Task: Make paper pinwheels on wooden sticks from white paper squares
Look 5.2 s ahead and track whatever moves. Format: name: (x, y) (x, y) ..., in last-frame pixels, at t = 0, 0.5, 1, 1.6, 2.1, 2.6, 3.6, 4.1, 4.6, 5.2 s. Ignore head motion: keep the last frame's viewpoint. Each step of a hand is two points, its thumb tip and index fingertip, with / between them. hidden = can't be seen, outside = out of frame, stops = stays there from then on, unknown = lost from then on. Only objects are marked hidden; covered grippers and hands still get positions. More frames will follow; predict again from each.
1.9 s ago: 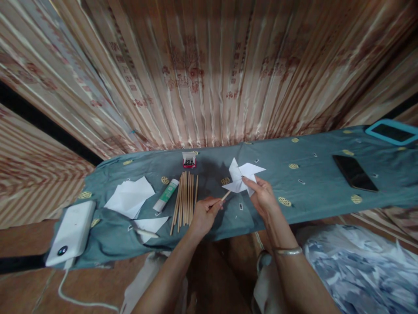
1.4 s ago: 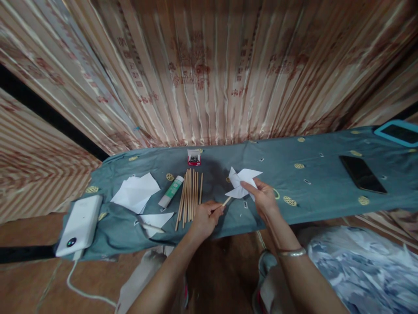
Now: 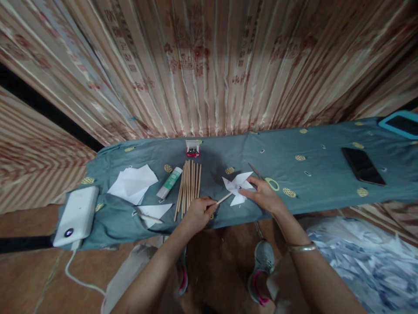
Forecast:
white paper pinwheel: (238, 187) (238, 189) (238, 187) (237, 191) (238, 193) (237, 193) (239, 183) (240, 174) (239, 172) (240, 170)
wooden stick: (213, 206) (209, 203) (209, 195) (210, 194) (209, 193) (210, 194) (211, 191) (213, 188) (215, 188) (216, 187)
left hand: (217, 205)/(217, 215) (214, 202)/(218, 203) (214, 195)/(217, 195) (215, 193)/(218, 192) (222, 191)/(224, 192) (222, 191)/(223, 193) (221, 187)/(224, 189) (221, 184)/(224, 186) (221, 183)/(225, 184) (224, 185)/(226, 187)
right hand: (239, 191)/(238, 182) (240, 190)/(238, 184) (241, 188)/(238, 183) (241, 190)/(241, 190) (241, 191)/(240, 190) (241, 191)/(241, 192) (242, 184)/(242, 179) (242, 176)/(246, 176) (239, 174)/(244, 177) (240, 171)/(240, 172)

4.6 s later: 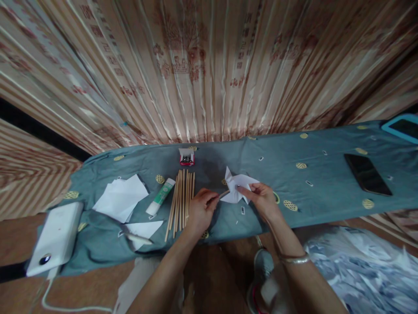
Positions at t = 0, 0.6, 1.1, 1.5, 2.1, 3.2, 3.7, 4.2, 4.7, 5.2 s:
wooden stick: (210, 203) (212, 202) (215, 203) (219, 199) (216, 203) (212, 208) (209, 208) (215, 202) stops
left hand: (217, 198)/(221, 199) (220, 200)/(222, 202) (224, 198)/(225, 210) (225, 197)/(228, 201) (222, 199)/(223, 210) (219, 204)/(219, 215) (216, 203)/(217, 215) (218, 202)/(221, 203) (218, 203)/(219, 210) (217, 203)/(218, 208)
right hand: (236, 189)/(242, 191) (238, 186)/(238, 185) (239, 182)/(238, 180) (239, 179)/(240, 180) (236, 183)/(237, 182) (231, 188)/(235, 191) (229, 189)/(231, 189) (235, 185)/(237, 186) stops

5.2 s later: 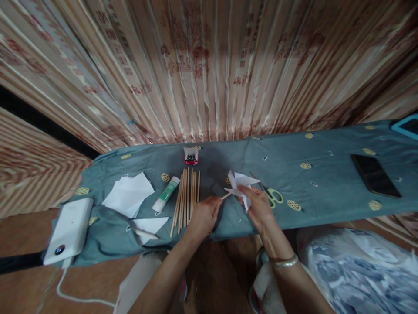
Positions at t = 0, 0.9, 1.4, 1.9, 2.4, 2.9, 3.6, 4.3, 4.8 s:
white paper pinwheel: (240, 184) (237, 186) (241, 187) (249, 184) (247, 189) (236, 204) (234, 201) (231, 195) (229, 194)
wooden stick: (217, 201) (215, 205) (218, 201) (212, 198) (201, 194) (196, 212) stops
left hand: (220, 201)/(222, 206) (220, 203)/(221, 209) (220, 202)/(221, 208) (212, 199)/(213, 200) (202, 195)/(206, 194) (234, 209)/(234, 206) (236, 206)/(232, 204) (233, 200)/(229, 199) (234, 200)/(231, 196)
right hand: (237, 186)/(239, 185) (234, 190)/(238, 188) (237, 188)/(239, 189) (246, 184)/(248, 183) (246, 189)/(246, 186) (236, 208)/(237, 207) (236, 204)/(236, 205) (237, 195)/(242, 193) (237, 202)/(233, 197)

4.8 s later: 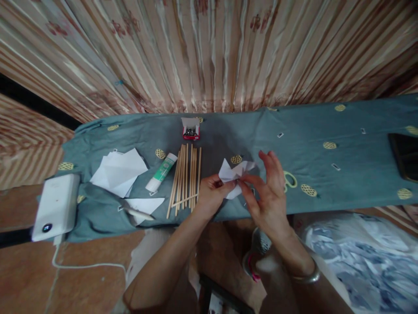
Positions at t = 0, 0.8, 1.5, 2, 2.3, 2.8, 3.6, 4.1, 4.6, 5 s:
white paper pinwheel: (234, 176) (237, 180) (235, 179) (239, 184) (238, 183) (238, 185) (238, 187) (238, 185) stops
left hand: (240, 183)/(236, 178) (236, 185)/(236, 186) (237, 185)/(234, 183) (237, 190)/(238, 191) (240, 190)/(240, 190) (242, 189)/(239, 187) stops
right hand: (244, 185)/(240, 180) (241, 185)/(240, 186) (268, 170)/(263, 165) (251, 175)/(250, 179) (246, 178)/(247, 183) (244, 179)/(245, 183) (246, 179)/(249, 180) (240, 187)/(243, 170) stops

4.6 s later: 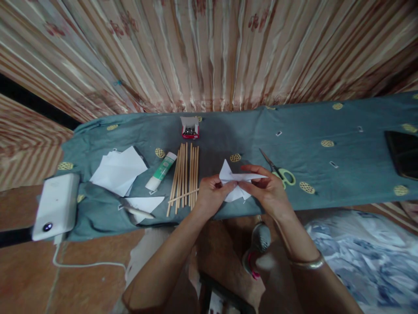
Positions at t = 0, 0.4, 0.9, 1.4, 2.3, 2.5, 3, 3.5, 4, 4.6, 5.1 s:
white paper pinwheel: (236, 181) (238, 181) (223, 171) (227, 174) (224, 161) (224, 160) (225, 160) (226, 160) (228, 163) (233, 168) (233, 170)
small metal thumbtack: hidden hidden hidden hidden (239, 186) (245, 185) (239, 185) (249, 184) (249, 185) (236, 172) (236, 174)
left hand: (238, 183)/(238, 185) (240, 183)/(237, 183) (228, 174)/(223, 173) (229, 175)/(226, 173) (225, 163)/(224, 161) (224, 162)/(223, 161) (225, 162)/(225, 160) (227, 162)/(226, 159) (228, 165)/(228, 163) (237, 171)/(235, 169) (238, 174)/(235, 174)
right hand: (238, 182)/(241, 170) (239, 182)/(242, 170) (269, 173)/(266, 172) (255, 179)/(253, 180) (244, 186)/(240, 187) (249, 186)/(245, 185) (242, 186)/(240, 185) (254, 185)/(251, 183) (252, 186)/(249, 188) (240, 175)/(238, 175) (240, 176)/(239, 176)

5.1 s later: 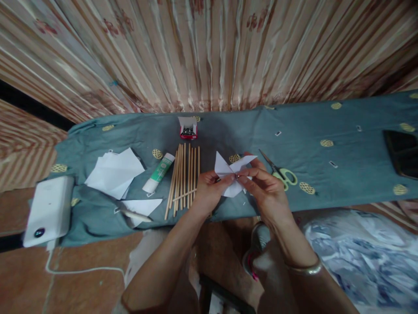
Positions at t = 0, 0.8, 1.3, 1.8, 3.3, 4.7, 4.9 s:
white paper pinwheel: (233, 172) (232, 174) (231, 173) (230, 174) (230, 177) stops
small metal thumbtack: (236, 175) (236, 177) (235, 176) (233, 178) hidden (227, 179) (227, 181)
left hand: (238, 176)/(235, 175) (237, 177)/(233, 176) (236, 177)/(233, 176) (237, 180)/(233, 175) (235, 181)/(230, 178) (229, 179)/(226, 177) (230, 181)/(226, 181)
right hand: (240, 178)/(238, 177) (239, 180)/(239, 179) (238, 179)/(237, 179) (236, 178)/(236, 180) (234, 178)/(240, 161) (229, 180)/(232, 171) (228, 183)/(229, 180)

